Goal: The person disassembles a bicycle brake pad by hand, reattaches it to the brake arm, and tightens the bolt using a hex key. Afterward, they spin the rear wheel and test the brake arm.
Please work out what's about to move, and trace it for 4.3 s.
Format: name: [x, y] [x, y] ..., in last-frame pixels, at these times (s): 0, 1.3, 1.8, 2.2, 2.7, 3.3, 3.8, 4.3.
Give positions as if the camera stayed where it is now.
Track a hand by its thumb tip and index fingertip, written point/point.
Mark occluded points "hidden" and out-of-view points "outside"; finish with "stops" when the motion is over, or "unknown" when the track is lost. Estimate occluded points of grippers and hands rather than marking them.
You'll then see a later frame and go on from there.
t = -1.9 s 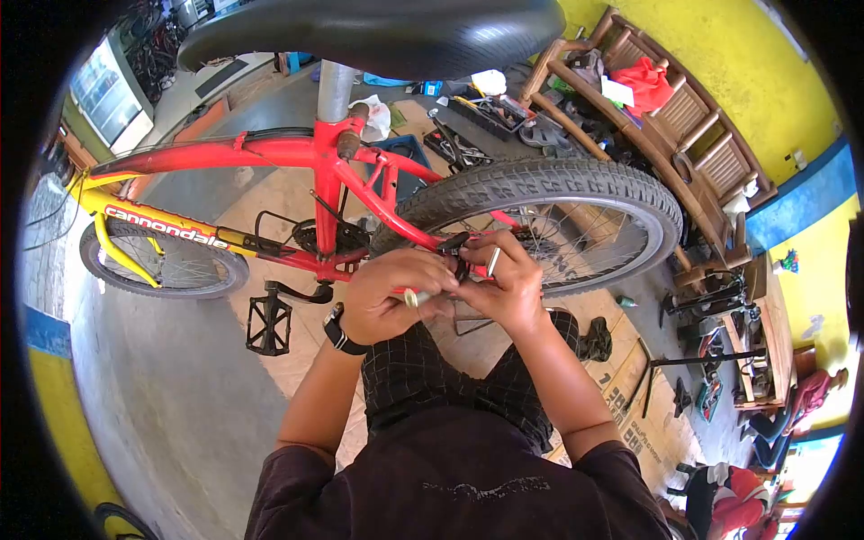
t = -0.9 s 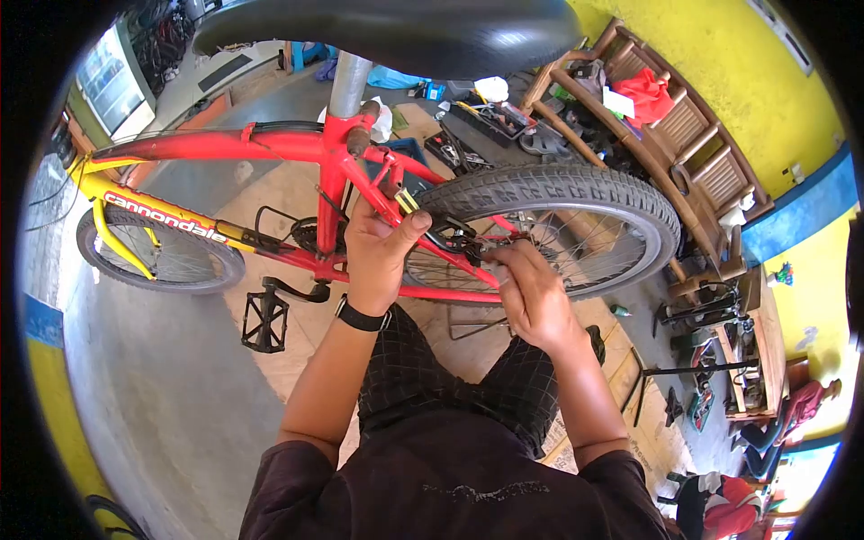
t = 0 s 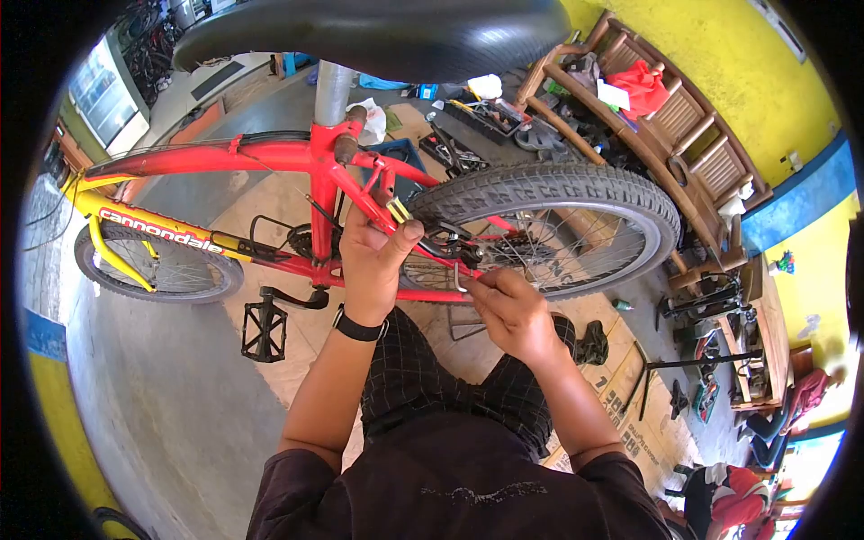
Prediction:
silver hex key: [458, 278] hidden [369, 302] [448, 370] [427, 350] hidden hidden hidden
white cigarette: hidden hidden hidden [488, 278] [492, 263] [534, 250] [516, 231] [520, 241]
black brake arm with silver cable holder: [435, 248] [443, 252] [447, 250] [446, 254] [445, 257] [449, 261] [441, 256] [445, 254]
left hand: [410, 224]/[386, 193] [420, 233]/[393, 194] [418, 235]/[391, 190] [418, 238]/[395, 188] [423, 243]/[388, 188] [422, 246]/[385, 193] [432, 256]/[388, 189] [424, 255]/[389, 192]
right hand: [479, 302]/[467, 279] [525, 306]/[535, 295] [412, 308]/[403, 285] [462, 282]/[439, 294] [458, 268]/[457, 278] [492, 249]/[490, 244] [464, 237]/[466, 242] [475, 233]/[475, 245]

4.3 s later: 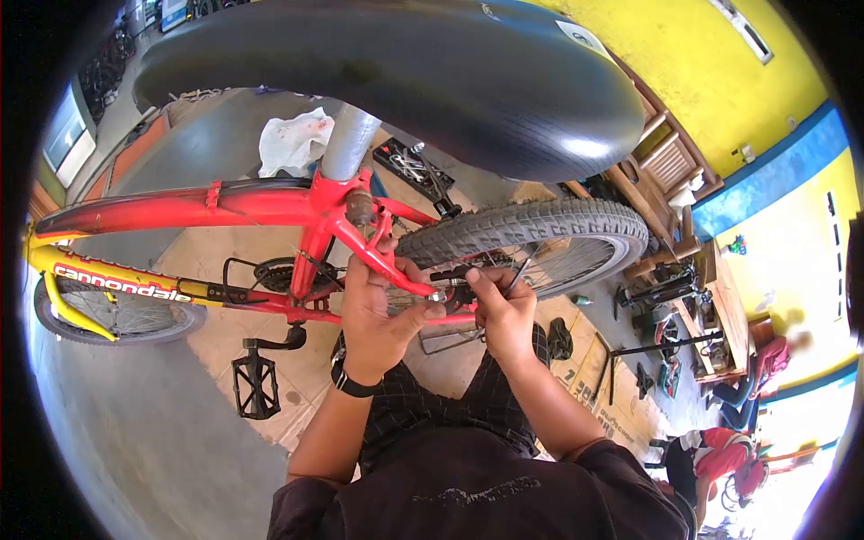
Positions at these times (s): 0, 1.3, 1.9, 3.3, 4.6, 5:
white cigarette: [518, 275] [499, 291] [506, 296] [510, 270] [502, 322] [495, 304]
black brake arm with silver cable holder: [452, 297] [454, 307] [460, 309] [452, 273] [461, 319] [455, 315]
black brake pad: [448, 274] [453, 277] [453, 279] hidden [468, 288] [471, 289]
left hand: [439, 305]/[393, 239] [444, 323]/[440, 302] [450, 336]/[368, 271] [434, 255]/[403, 253] [449, 331]/[440, 278] [458, 330]/[460, 279]
right hand: [475, 271]/[473, 281] [455, 317]/[459, 278] [465, 316]/[468, 271] [471, 298]/[480, 264] [465, 328]/[469, 318] [475, 309]/[462, 319]

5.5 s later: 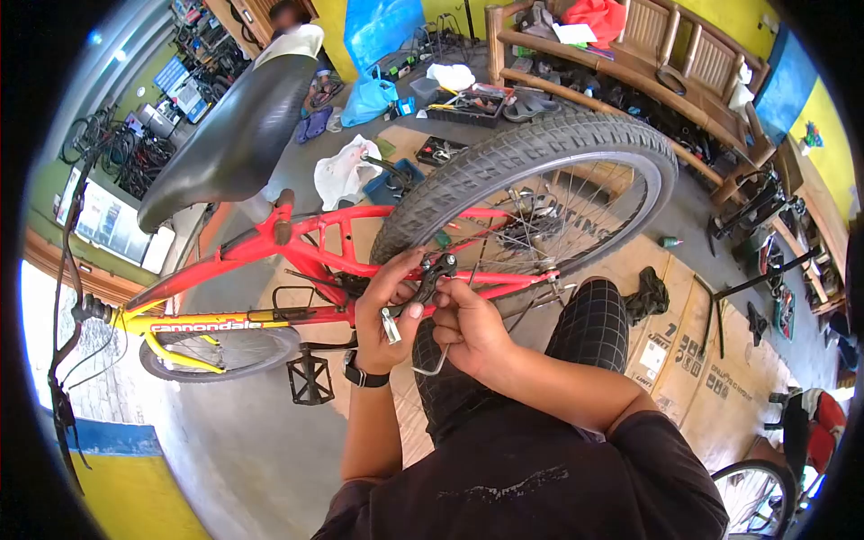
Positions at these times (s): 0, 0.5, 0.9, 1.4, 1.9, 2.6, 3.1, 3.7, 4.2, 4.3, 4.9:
white cigarette: [473, 274] [472, 267] [471, 262] [470, 255] [459, 249] stops
black brake arm with silver cable holder: [421, 292] [422, 288] [415, 289] [412, 286] [405, 272] [409, 256] stops
black brake pad: [427, 261] [429, 257] [430, 261] [426, 251] [420, 250] [428, 240] stops
left hand: [421, 301]/[412, 255] [423, 302]/[411, 255] [402, 311]/[377, 290] [389, 297]/[333, 245] [373, 276]/[343, 245] [365, 247]/[347, 238] [362, 233]/[353, 231] stops
right hand: [442, 281]/[443, 288] [463, 284]/[460, 245] [445, 289]/[437, 253] [436, 287]/[437, 257] [425, 281]/[432, 246] [430, 272]/[438, 242] [429, 268]/[436, 239] [429, 270]/[437, 242] [428, 271]/[433, 242] [429, 270]/[435, 241] [429, 277]/[437, 237]

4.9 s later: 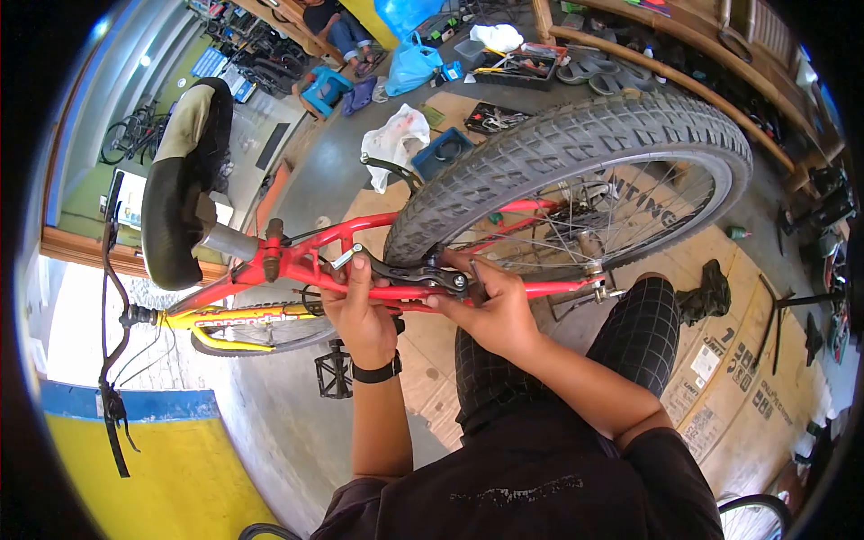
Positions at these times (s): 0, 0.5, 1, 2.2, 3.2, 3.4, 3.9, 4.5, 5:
black brake arm with silver cable holder: [409, 274] [410, 274] [412, 275] [408, 278] [407, 281] [406, 280] [407, 274] [405, 292] [407, 316]
black brake pad: [433, 254] [432, 254] [432, 258] [432, 259] [429, 259] [428, 258] [431, 255] [423, 268] [424, 276]
left hand: [355, 257]/[346, 259] [355, 258]/[350, 256] [353, 260]/[350, 257] [358, 270]/[349, 264] [354, 275]/[346, 263] [358, 272]/[347, 266] [360, 259]/[347, 260] [358, 289]/[340, 267] [366, 343]/[343, 253]

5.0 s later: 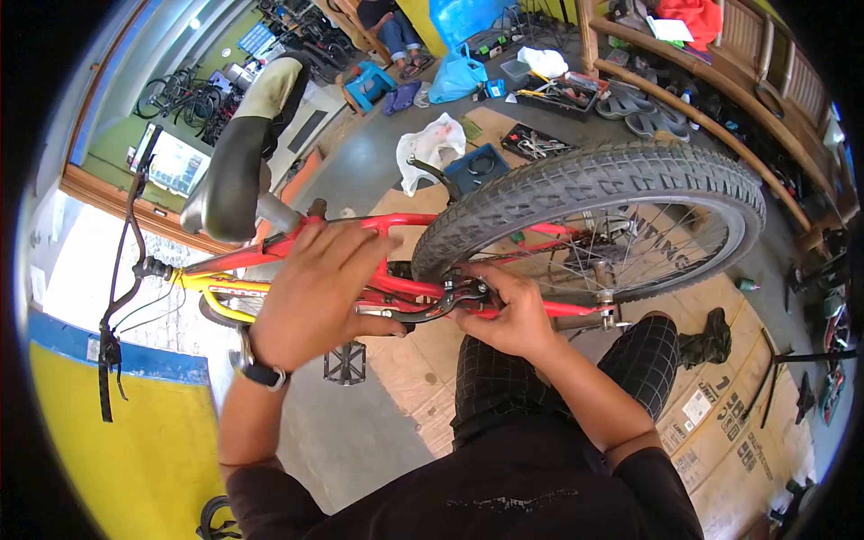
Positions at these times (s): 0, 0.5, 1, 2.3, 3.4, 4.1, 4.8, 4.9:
black brake arm with silver cable holder: [432, 310] [428, 295] [433, 295] [433, 283] [435, 276] stops
black brake arm with clamp bolt: [435, 171] hidden hidden [431, 196] [425, 203] [421, 208] stops
black brake pad: [452, 277] [448, 273] [455, 272] [461, 265] stops
left hand: [390, 328]/[388, 241] [381, 305]/[438, 159] [377, 297]/[433, 170] [389, 282]/[411, 188] [391, 262]/[403, 204] [392, 262]/[399, 210] [395, 257]/[372, 237] [394, 259]/[372, 236]
right hand: [460, 310]/[464, 270] [460, 301]/[465, 269] [457, 301]/[466, 264] [460, 299]/[473, 268] [459, 293]/[470, 265] stops

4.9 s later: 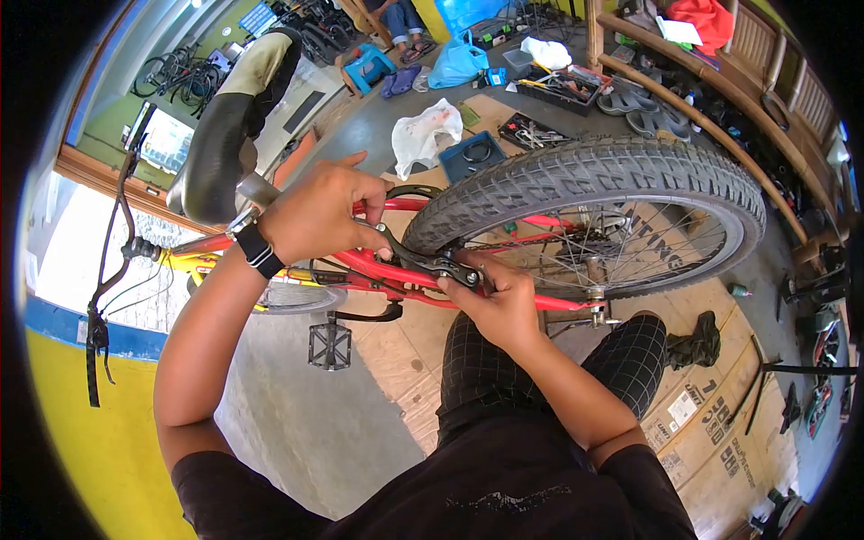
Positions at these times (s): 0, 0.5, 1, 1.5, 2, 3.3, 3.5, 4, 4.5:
silver hex key: hidden hidden hidden hidden [499, 306] [469, 313] stops
black brake arm with silver cable holder: [424, 262] [422, 264] [427, 280] [438, 312] [455, 320] stops
black brake arm with clamp bolt: [409, 192] [412, 189] [419, 180] [439, 153] stops
black brake pad: [450, 250] [448, 249] [443, 259] [440, 277] [440, 277] [443, 288] stops
left hand: [381, 244]/[359, 220] [382, 245]/[359, 215] [374, 272]/[383, 208] [430, 375]/[428, 294] [402, 301]/[411, 287] [434, 294]/[442, 285] stops
right hand: [446, 282]/[459, 256] [448, 286]/[459, 257] [447, 293]/[458, 259] [467, 309]/[468, 273] [489, 323]/[489, 315] [472, 326]/[479, 317] [473, 327]/[477, 315] [469, 323]/[472, 307] [465, 320]/[470, 304]

